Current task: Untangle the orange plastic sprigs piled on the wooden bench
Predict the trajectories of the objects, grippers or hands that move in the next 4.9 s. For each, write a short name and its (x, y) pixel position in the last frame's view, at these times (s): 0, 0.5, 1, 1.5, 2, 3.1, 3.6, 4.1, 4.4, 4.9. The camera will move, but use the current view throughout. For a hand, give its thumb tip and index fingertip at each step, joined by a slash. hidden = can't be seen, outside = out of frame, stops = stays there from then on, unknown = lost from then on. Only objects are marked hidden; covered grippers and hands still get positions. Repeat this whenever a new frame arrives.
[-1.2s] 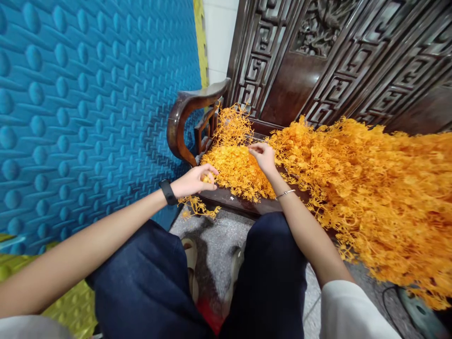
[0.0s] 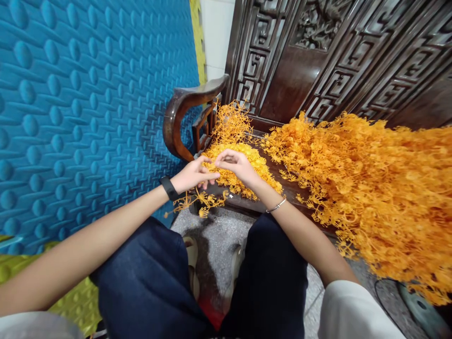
orange plastic sprig: (200, 197) (200, 196) (198, 210) (212, 200) (216, 202) (202, 190) (199, 193) (212, 197) (204, 193) (204, 202)
left hand: (221, 176)/(215, 167) (218, 172)/(210, 180) (213, 172)/(210, 181) (226, 176)/(223, 185) (231, 175)/(228, 183) (223, 168)/(216, 168) (217, 167)/(211, 165) (214, 165)/(207, 172) (208, 155)/(206, 166) (213, 152)/(212, 160)
right hand: (215, 165)/(219, 163) (213, 163)/(218, 161) (276, 132)/(278, 132) (253, 147)/(254, 149) (252, 147)/(252, 147) (234, 148)/(237, 147) (213, 167)/(212, 165) (206, 169)/(214, 169) (208, 170)/(211, 172) (202, 182)/(206, 185)

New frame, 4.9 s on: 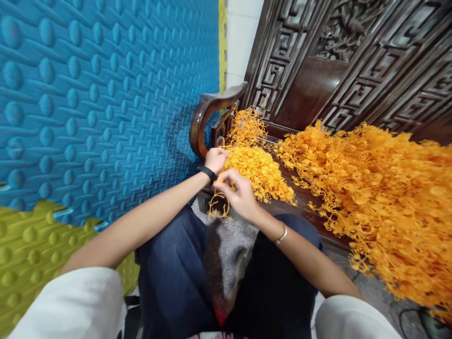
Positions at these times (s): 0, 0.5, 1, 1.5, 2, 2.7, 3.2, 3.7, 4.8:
orange plastic sprig: (219, 196) (224, 198) (231, 191) (228, 182) (225, 187) (215, 192) (217, 172) (230, 176) (230, 175)
left hand: (229, 151)/(228, 159) (245, 163)/(241, 171) (240, 169)/(232, 164) (230, 162)/(224, 161) (241, 164)/(229, 164) (239, 165)/(225, 173) (224, 145)/(217, 156) (234, 152)/(234, 163) (234, 147)/(237, 163)
right hand: (220, 176)/(224, 179) (265, 146)/(269, 143) (250, 147)/(247, 153) (227, 171)/(231, 166) (229, 170)/(237, 167) (237, 161)/(243, 161) (293, 138)/(297, 142) (268, 149)/(267, 151) (225, 172)/(229, 169)

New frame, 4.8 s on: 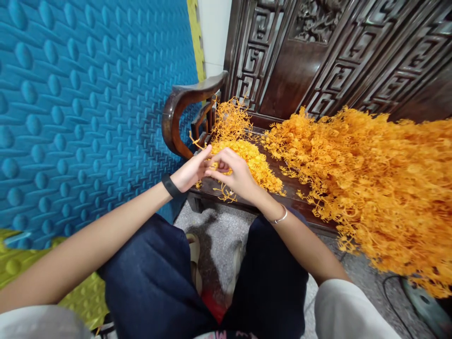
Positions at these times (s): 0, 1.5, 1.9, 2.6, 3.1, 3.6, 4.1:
orange plastic sprig: (212, 174) (206, 203) (206, 197) (196, 182) (206, 171) (200, 195) (204, 195)
left hand: (214, 144)/(218, 161) (229, 166)/(218, 187) (218, 154)/(218, 175) (187, 136)/(194, 158) (226, 180)/(215, 155) (227, 175)/(219, 180) (225, 161)/(218, 165)
right hand: (206, 172)/(210, 169) (267, 135)/(274, 135) (253, 146)/(256, 145) (210, 177)/(211, 171) (215, 167)/(218, 155) (215, 166)/(218, 154) (229, 147)/(239, 146)

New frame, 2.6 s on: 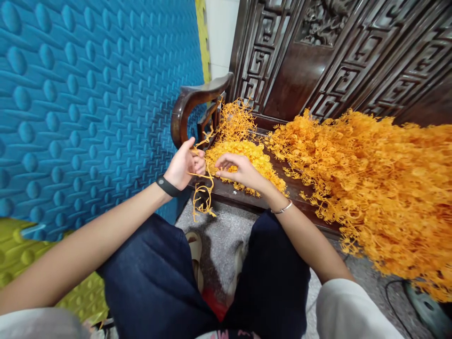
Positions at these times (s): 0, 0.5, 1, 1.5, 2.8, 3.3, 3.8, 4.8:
orange plastic sprig: (203, 181) (214, 170) (207, 193) (210, 194) (198, 195) (183, 193) (168, 185) (169, 189)
left hand: (195, 136)/(202, 157) (233, 179)/(223, 155) (234, 175)/(225, 179) (232, 161)/(225, 165) (209, 197)/(202, 199) (189, 193)/(183, 195) (173, 180)/(171, 182) (179, 184)/(177, 186)
right hand: (216, 176)/(217, 170) (223, 166)/(226, 155) (222, 165)/(225, 153) (235, 148)/(245, 146) (262, 149)/(266, 142) stops

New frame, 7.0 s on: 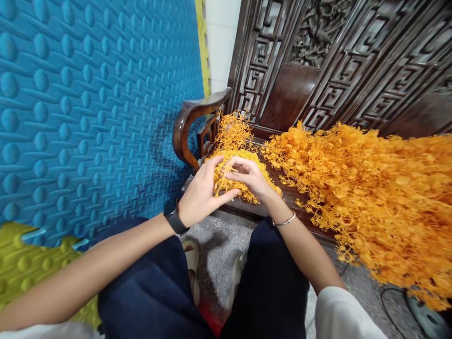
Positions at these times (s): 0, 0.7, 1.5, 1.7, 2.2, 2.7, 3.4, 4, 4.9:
orange plastic sprig: (220, 179) (209, 188) (210, 186) (211, 195) (214, 194) (214, 191) (216, 197) (221, 193) (209, 212)
left hand: (239, 193)/(231, 158) (221, 174)/(214, 177) (221, 177)/(216, 180) (223, 175)/(218, 182) (210, 156)/(222, 174) (207, 152)/(220, 174) (217, 166)/(221, 176) (238, 194)/(231, 183) (226, 179)/(220, 188)
right hand: (223, 179)/(227, 175) (219, 167)/(226, 167) (274, 146)/(276, 148) (256, 154)/(260, 152) (259, 160)/(259, 157) (225, 166)/(221, 162) (220, 173)/(227, 170) (224, 188)/(225, 184) (253, 147)/(259, 151)

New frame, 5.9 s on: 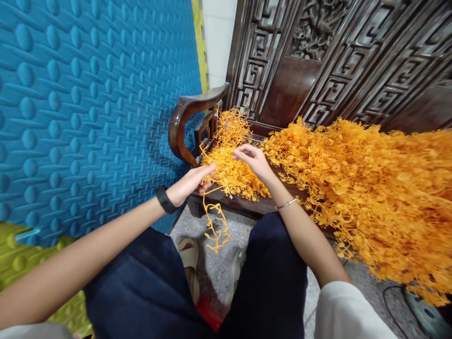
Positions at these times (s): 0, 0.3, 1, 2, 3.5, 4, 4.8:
orange plastic sprig: (211, 205) (216, 200) (206, 197) (198, 184) (204, 192) (211, 202) (212, 193)
left hand: (218, 165)/(217, 179) (218, 174)/(216, 172) (223, 171)/(215, 180) (213, 163)/(209, 171) (227, 175)/(220, 176) (227, 177)/(223, 187) (225, 174)/(220, 174)
right hand: (235, 152)/(235, 155) (220, 186)/(217, 167) (216, 178)/(217, 173) (257, 147)/(256, 146) (221, 168)/(225, 167) (270, 136)/(271, 137) (253, 147)/(251, 145)

